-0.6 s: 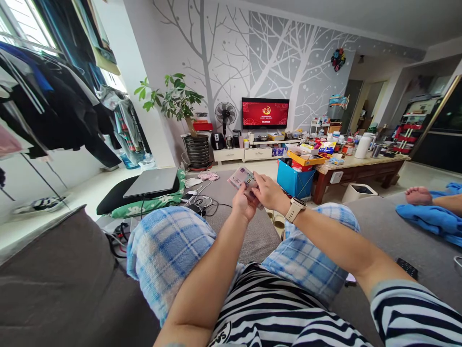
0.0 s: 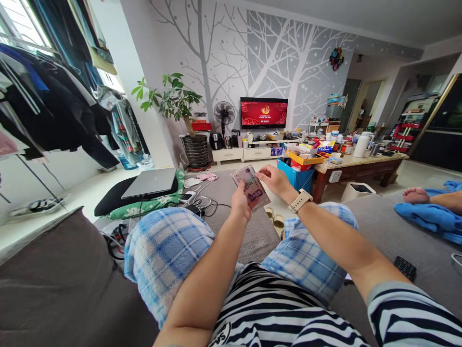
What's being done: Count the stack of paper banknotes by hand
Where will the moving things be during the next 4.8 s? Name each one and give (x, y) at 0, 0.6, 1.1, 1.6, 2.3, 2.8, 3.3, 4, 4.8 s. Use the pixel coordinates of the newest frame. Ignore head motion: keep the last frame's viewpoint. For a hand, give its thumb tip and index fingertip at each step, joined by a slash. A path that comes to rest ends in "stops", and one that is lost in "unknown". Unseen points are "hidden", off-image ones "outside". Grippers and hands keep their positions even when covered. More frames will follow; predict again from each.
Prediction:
stack of purple banknotes: (250, 187) (252, 158) (253, 164) (252, 170) (253, 172) (249, 173) stops
left hand: (243, 180)/(249, 182) (250, 147)/(252, 155) (247, 155)/(251, 162) (247, 161)/(250, 170) (250, 165)/(255, 168) (245, 166)/(247, 169) (243, 166)/(247, 169) (240, 165)/(246, 168) (250, 170)/(248, 167)
right hand: (256, 174)/(258, 174) (257, 146)/(257, 151) (258, 154)/(256, 156) (251, 165)/(250, 161) (256, 162)/(256, 162) (257, 161)/(259, 165) (257, 164)/(265, 171) (258, 163)/(260, 168) (258, 165)/(265, 172)

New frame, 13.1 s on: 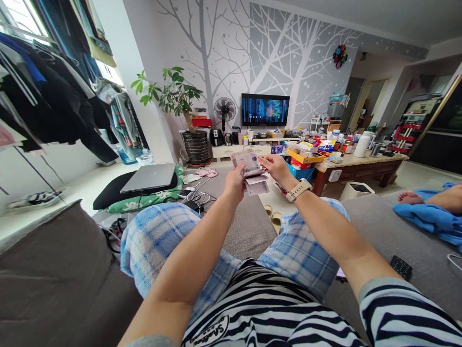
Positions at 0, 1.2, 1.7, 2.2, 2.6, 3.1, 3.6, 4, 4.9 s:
stack of purple banknotes: (250, 170) (250, 169) (251, 169) (250, 171) (251, 172) (250, 176) (250, 180) (247, 176) (247, 177)
right hand: (258, 158)/(262, 167) (257, 163)/(261, 167) (256, 166)/(257, 166) (260, 157)/(258, 170) (256, 164)/(262, 171) (256, 168)/(262, 171) (255, 173)/(262, 175) (256, 173)/(261, 173) (258, 164)/(258, 178)

